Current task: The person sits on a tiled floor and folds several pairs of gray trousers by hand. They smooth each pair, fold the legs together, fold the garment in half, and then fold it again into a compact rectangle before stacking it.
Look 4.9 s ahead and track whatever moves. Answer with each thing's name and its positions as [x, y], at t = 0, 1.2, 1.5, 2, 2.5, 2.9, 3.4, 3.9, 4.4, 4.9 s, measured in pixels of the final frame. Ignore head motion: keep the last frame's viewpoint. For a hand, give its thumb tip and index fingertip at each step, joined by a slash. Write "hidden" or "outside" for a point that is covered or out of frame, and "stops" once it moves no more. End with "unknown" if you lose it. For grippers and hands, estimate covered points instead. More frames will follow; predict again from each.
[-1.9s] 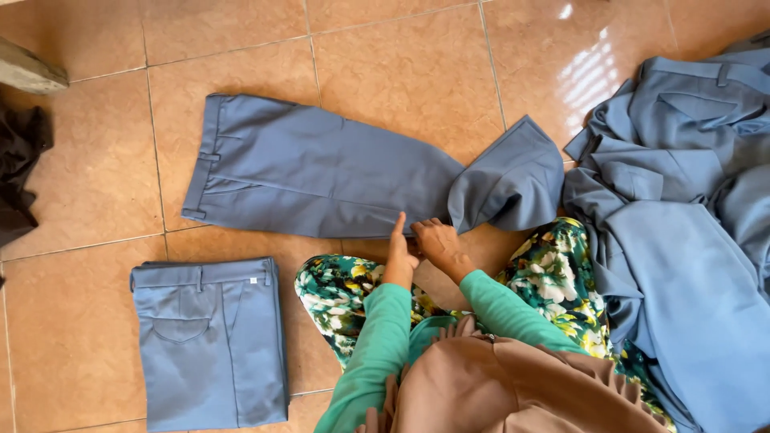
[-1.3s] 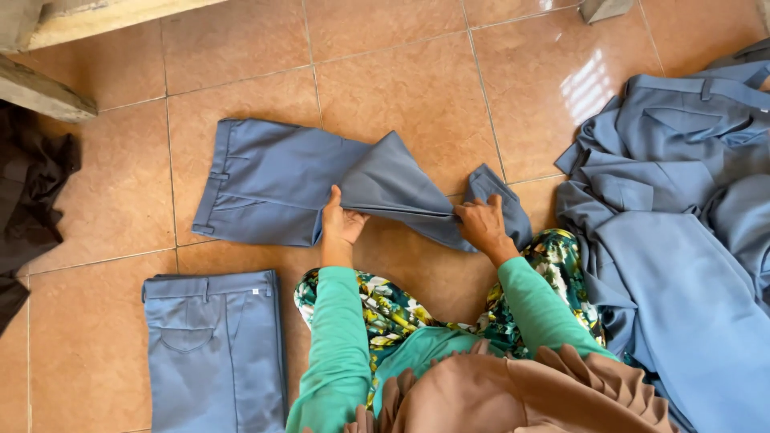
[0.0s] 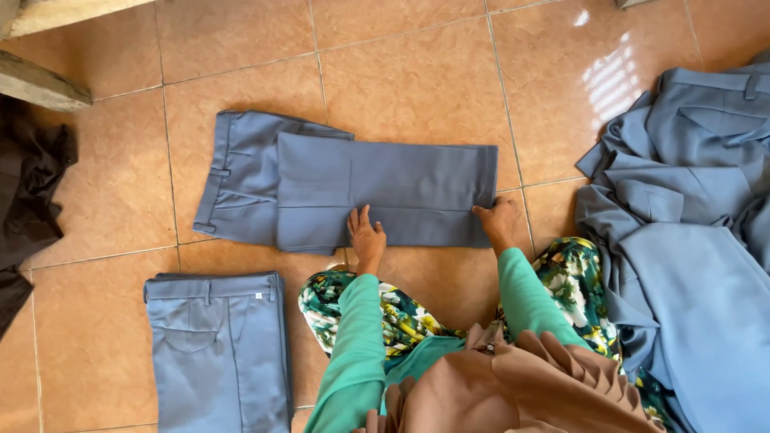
blue-gray trousers: [355, 190] [379, 189] [365, 191] [368, 193] [457, 201] [434, 207] [425, 207] [418, 201] [409, 199] [415, 202]
left hand: [377, 224]/[366, 205] [392, 201]/[409, 197] [384, 214]/[372, 204] [379, 231]/[376, 212] [497, 245]/[496, 225] [372, 204]/[379, 211] [372, 229]/[347, 209] [405, 221]/[395, 199] stops
right hand: [474, 208]/[491, 204] [437, 193]/[442, 173] [478, 209]/[484, 195] [497, 215]/[504, 196] [526, 202]/[541, 162] [421, 239]/[419, 210] [471, 238]/[468, 225] [459, 205]/[466, 185] [425, 174]/[424, 158] [393, 149]/[398, 144]

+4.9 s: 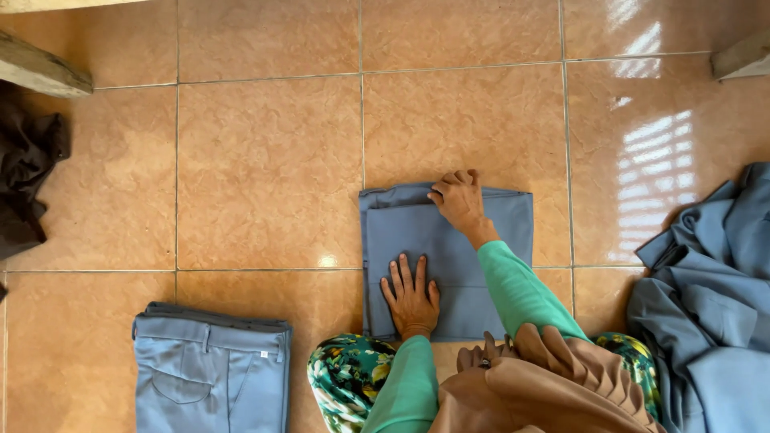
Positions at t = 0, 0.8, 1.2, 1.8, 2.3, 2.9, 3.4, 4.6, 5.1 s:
blue-gray trousers: [448, 262] [446, 259] [443, 260] [438, 253] [441, 248] [431, 291] [433, 275] [448, 294] [218, 378]
left hand: [431, 281]/[422, 256] [430, 280]/[421, 256] [430, 280]/[422, 254] [429, 277]/[420, 254] [387, 282]/[354, 271] [408, 351]/[378, 330] [466, 327]/[470, 312] [428, 362]/[409, 333] outside
right hand: [429, 195]/[435, 189] [500, 183]/[514, 196] [516, 193]/[520, 180] [479, 274]/[493, 248] [505, 310]/[511, 280] [500, 348]/[490, 316] [484, 352]/[485, 331] [539, 265]/[550, 267] [284, 303]/[288, 267]

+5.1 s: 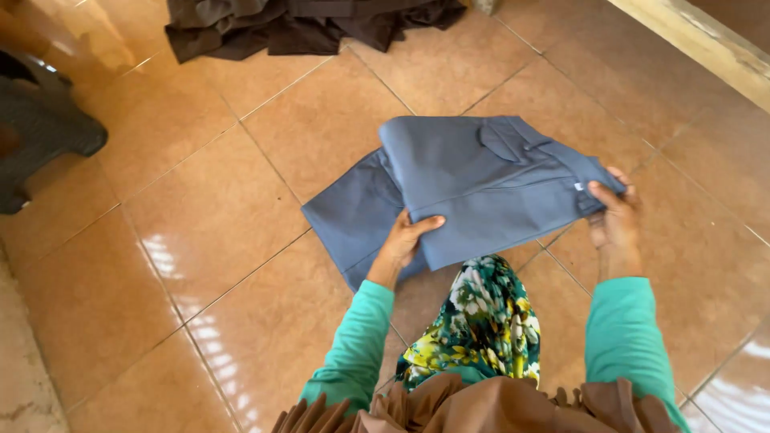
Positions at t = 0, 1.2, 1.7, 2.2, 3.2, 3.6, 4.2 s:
blue-gray trousers: [487, 186] [373, 215] [392, 204] stops
left hand: [445, 223]/[438, 204] [432, 225]/[425, 199] [458, 225]/[453, 200] [537, 245]/[540, 219] outside outside outside
right hand: [590, 185]/[610, 172] [438, 227]/[441, 200] [465, 229]/[475, 205] [538, 257]/[558, 241] outside outside outside

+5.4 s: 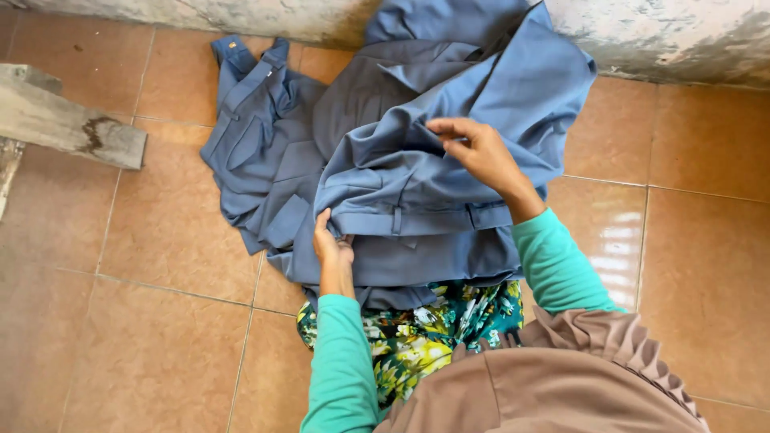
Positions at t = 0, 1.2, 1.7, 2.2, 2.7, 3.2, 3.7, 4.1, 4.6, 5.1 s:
blue-gray trousers: [463, 144] [412, 168] [397, 159] [374, 193] [356, 207] [354, 199] [326, 215] [301, 236] [253, 343] [244, 353]
left hand: [329, 201]/[326, 213] [308, 306]/[270, 287] [289, 284]/[288, 286] [241, 323]/[248, 335] [234, 338]/[251, 337] [250, 311]/[265, 312] [216, 355]/[234, 350] [233, 412]/[253, 398] outside outside
right hand: [444, 145]/[431, 124] [380, 244]/[360, 240] [279, 196]/[272, 189] [249, 256]/[250, 254] [252, 321]/[252, 322] [305, 269]/[309, 271] [309, 281]/[310, 268] [293, 306]/[297, 301] [267, 417]/[271, 414] [258, 379]/[262, 379]

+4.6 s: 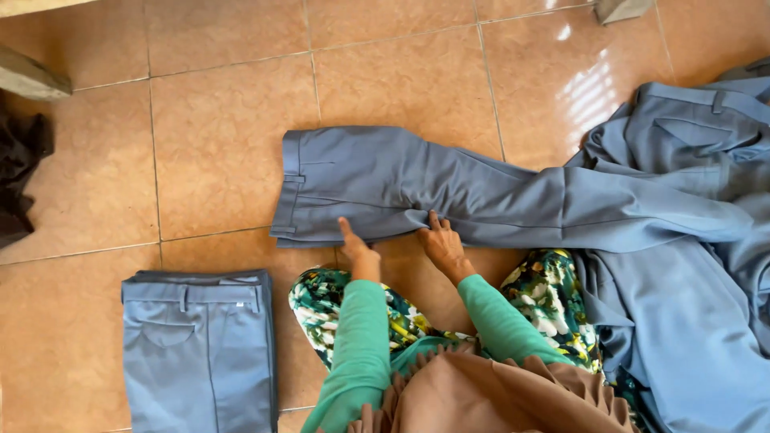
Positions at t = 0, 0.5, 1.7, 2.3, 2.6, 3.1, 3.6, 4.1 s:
blue-gray trousers: [493, 198] [477, 192] [434, 188] [416, 169] [404, 176] [385, 188] [359, 193] [362, 193]
left hand: [337, 216]/[347, 244] [370, 211]/[369, 231] [355, 206]/[367, 221] [357, 200]/[362, 214] [316, 205]/[324, 219] [389, 200]/[398, 209] [326, 218]/[338, 221] [329, 217]/[344, 225]
right hand: [424, 235]/[423, 235] [470, 218]/[467, 220] [458, 223]/[458, 226] [488, 190]/[487, 193] [451, 213]/[451, 216] [434, 226]/[426, 217] [483, 215]/[495, 205] [482, 156]/[498, 132]

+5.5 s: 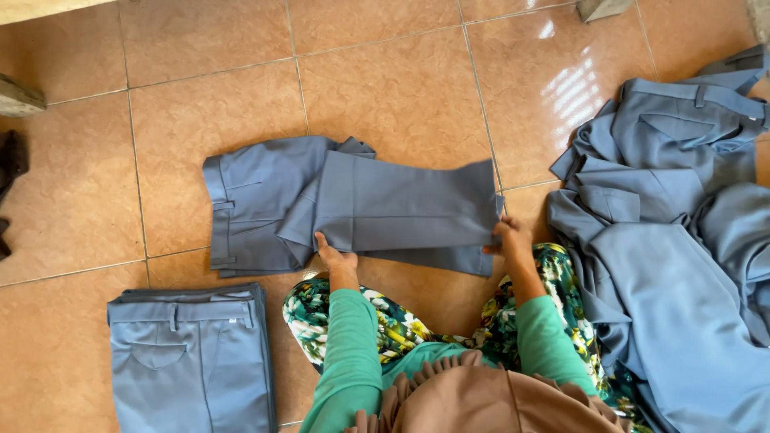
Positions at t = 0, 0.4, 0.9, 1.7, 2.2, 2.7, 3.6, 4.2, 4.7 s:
blue-gray trousers: [351, 207] [354, 207] [355, 207] [365, 212] [366, 208] [365, 211] [431, 217] [379, 217] [371, 216]
left hand: [313, 229]/[327, 234] [321, 224]/[329, 228] [321, 222]/[325, 233] [422, 225]/[418, 207] [428, 206]/[419, 183] [416, 208]/[404, 188] [520, 234]/[511, 219] [399, 218]/[388, 225] [416, 234]/[407, 212]
right hand: [491, 230]/[491, 220] [474, 232]/[490, 232] [483, 232]/[503, 228] [435, 215]/[437, 194] [453, 192]/[459, 171] [490, 204]/[518, 178] [601, 197]/[621, 163] [431, 225]/[431, 211] [451, 211]/[453, 193]

